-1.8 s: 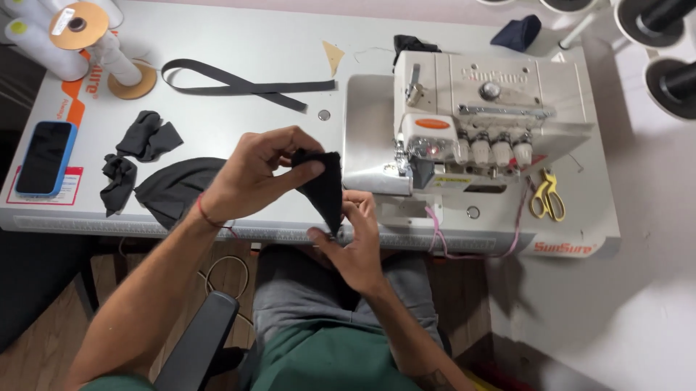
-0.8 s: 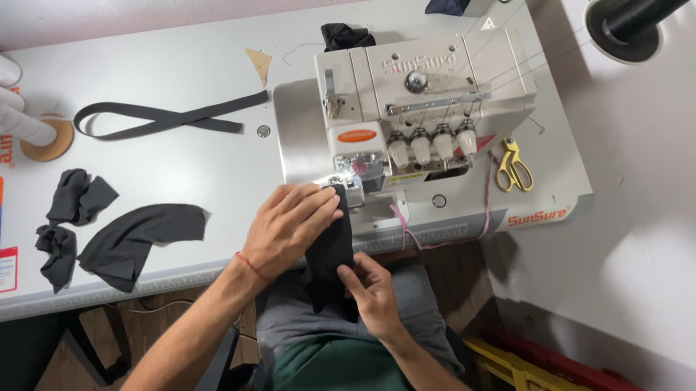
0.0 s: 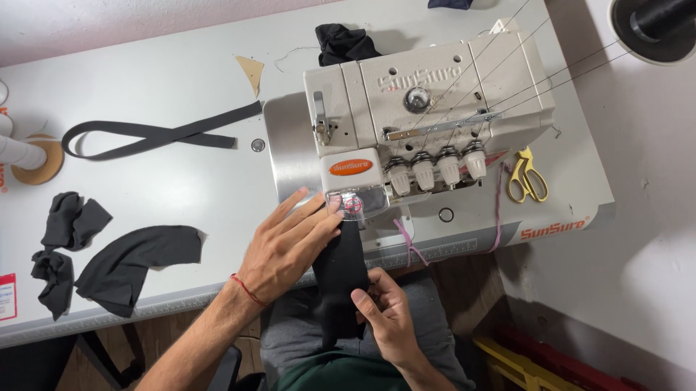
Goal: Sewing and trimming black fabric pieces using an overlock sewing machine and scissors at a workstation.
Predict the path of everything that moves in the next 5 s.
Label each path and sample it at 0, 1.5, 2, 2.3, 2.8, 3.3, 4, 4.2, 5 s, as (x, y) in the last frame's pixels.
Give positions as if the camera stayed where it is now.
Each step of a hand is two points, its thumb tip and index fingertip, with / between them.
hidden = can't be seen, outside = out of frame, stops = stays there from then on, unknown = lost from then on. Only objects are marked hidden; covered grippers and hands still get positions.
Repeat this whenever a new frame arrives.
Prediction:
black fabric piece: (340, 272) (340, 267) (326, 253) (321, 249) (320, 242) (328, 257) (335, 265) stops
left hand: (335, 229)/(341, 215) (321, 219)/(317, 213) (307, 216)/(290, 193) (283, 215)/(275, 196) (270, 210)/(269, 200) (337, 248)/(331, 228) (339, 236)/(343, 216) stops
right hand: (354, 291)/(355, 295) (352, 278)/(359, 281) (353, 278)/(362, 284) (346, 281)/(351, 282) (347, 278)/(354, 280) (348, 276)/(349, 280) (350, 284)/(351, 286) (348, 285)/(348, 284) (345, 285)/(351, 290)

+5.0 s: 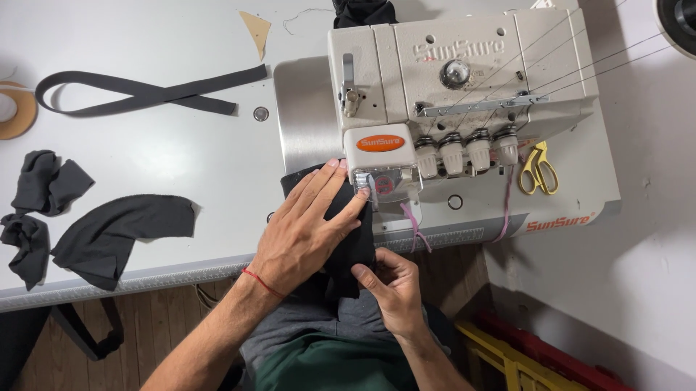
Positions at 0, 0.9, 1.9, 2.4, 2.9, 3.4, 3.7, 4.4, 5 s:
black fabric piece: (348, 244) (350, 225) (350, 231) (347, 225) (344, 204) (339, 193) (338, 190) stops
left hand: (355, 214)/(363, 192) (367, 206)/(350, 172) (366, 193)/(348, 148) (366, 187)/(349, 140) (367, 196)/(352, 138) (371, 191)/(353, 125) (372, 189)/(351, 121) (372, 198)/(357, 121) (373, 197)/(353, 108)
right hand: (354, 268)/(359, 274) (354, 262)/(357, 266) (353, 261)/(360, 266) (354, 252)/(363, 261) (356, 252)/(366, 260) (361, 242)/(367, 249) (361, 237)/(365, 240) (343, 242)/(356, 245) (347, 246)/(351, 246)

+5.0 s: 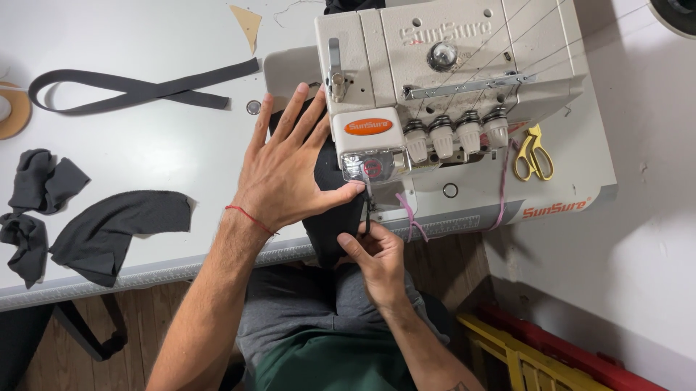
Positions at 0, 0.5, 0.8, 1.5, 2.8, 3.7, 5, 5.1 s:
black fabric piece: (327, 177) (326, 170) (326, 167) (325, 174) (325, 171) (324, 160) (320, 153) (320, 153)
left hand: (364, 186)/(341, 98) (368, 190)/(340, 97) (369, 190)/(341, 92) (357, 180)/(345, 105) (361, 191)/(336, 89) (367, 189)/(321, 75) (359, 196)/(336, 87) (359, 195)/(335, 87)
right hand: (341, 237)/(345, 237) (383, 205)/(372, 211) (407, 193)/(422, 183) (342, 232)/(350, 225) (348, 232)/(353, 250) (357, 220)/(357, 230) (353, 219)/(360, 215) (354, 218)/(362, 215)

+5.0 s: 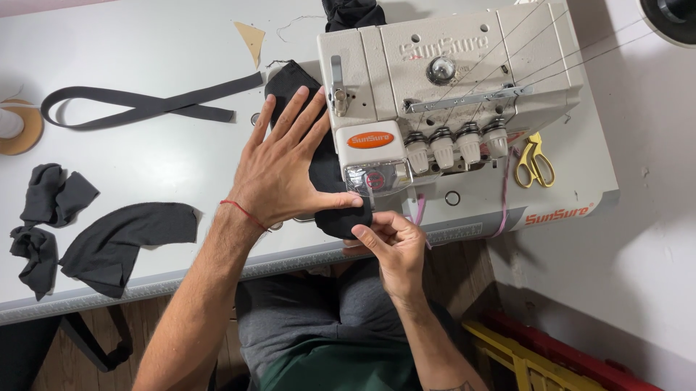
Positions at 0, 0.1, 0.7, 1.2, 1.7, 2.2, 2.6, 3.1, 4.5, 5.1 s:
black fabric piece: (323, 165) (323, 165) (326, 167) (325, 166) (324, 161) (323, 154) (322, 148) (320, 140) (317, 132) (313, 121)
left hand: (362, 207)/(337, 102) (361, 206)/(337, 101) (362, 191)/(349, 112) (364, 196)/(346, 111) (360, 222)/(343, 105) (357, 218)/(336, 97) (356, 212)/(329, 93) (359, 203)/(327, 85) (352, 194)/(340, 104) (349, 185)/(329, 94)
right hand: (356, 229)/(363, 225) (357, 228)/(365, 225) (353, 219)/(365, 240) (360, 226)/(356, 246) (365, 222)/(354, 232) (364, 213)/(355, 225) (364, 209)/(376, 201) (354, 215)/(364, 200) (361, 210)/(365, 188) (345, 219)/(370, 183)

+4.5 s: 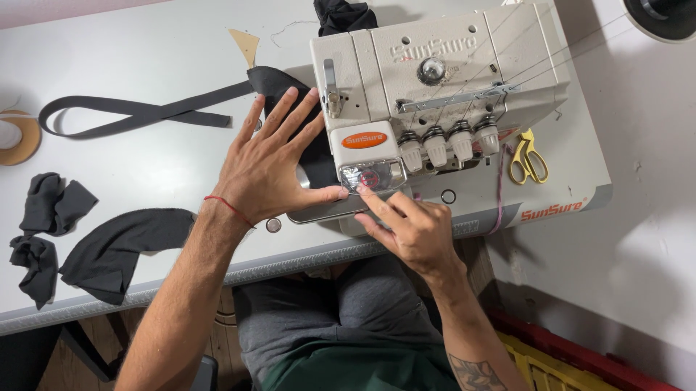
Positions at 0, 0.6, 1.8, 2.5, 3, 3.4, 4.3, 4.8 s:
black fabric piece: (310, 136) (306, 126) (295, 120) (279, 147) (287, 156) (262, 170) (287, 177) (280, 177)
gold-handled scissors: (526, 155) (526, 155) (526, 155) (518, 163) (522, 176) (561, 210) (240, 304) (210, 281)
left hand: (346, 196)/(332, 108) (343, 186)/(321, 99) (329, 160)/(290, 77) (283, 162)/(250, 112) (258, 147)/(265, 151) (205, 163)/(204, 169) (228, 219)/(217, 205) (210, 218)/(206, 215)
right hand: (356, 211)/(359, 189) (340, 220)/(364, 184) (545, 169)/(549, 160) (526, 181)/(536, 184) (535, 190)/(575, 185) (559, 234)/(564, 209) (311, 319)/(286, 333) (256, 291)/(252, 307)

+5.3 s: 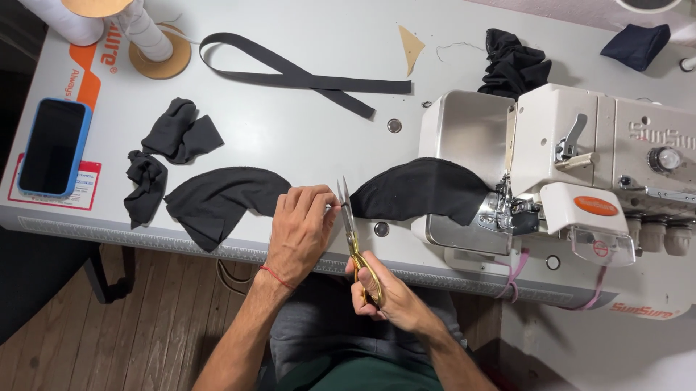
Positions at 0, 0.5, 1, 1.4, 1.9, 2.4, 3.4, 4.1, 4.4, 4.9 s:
black fabric piece: (422, 189) (429, 190) (470, 197) (469, 191) (466, 201) (412, 194) (315, 298) (372, 313) (384, 312) (407, 345)
gold-handled scissors: (357, 255) (396, 298) (490, 295) (488, 268) (485, 258) (457, 277) (357, 218) (356, 224) stops
left hand: (336, 204)/(333, 204) (372, 112)/(371, 118) (494, 191)/(483, 174) (485, 167)/(471, 166) (483, 187)/(465, 183) (415, 170)/(405, 171) (305, 252)/(315, 251) (351, 305)/(348, 300) (385, 332)/(385, 320) (365, 304)/(375, 315)
right hand: (362, 270)/(348, 279) (427, 353)/(386, 342) (523, 347)/(462, 344) (506, 307)/(458, 313) (489, 286)/(454, 293) (445, 324)/(432, 318) (366, 251)/(371, 223) (391, 320)/(385, 307) (396, 324)/(399, 320) (446, 302)/(439, 308)

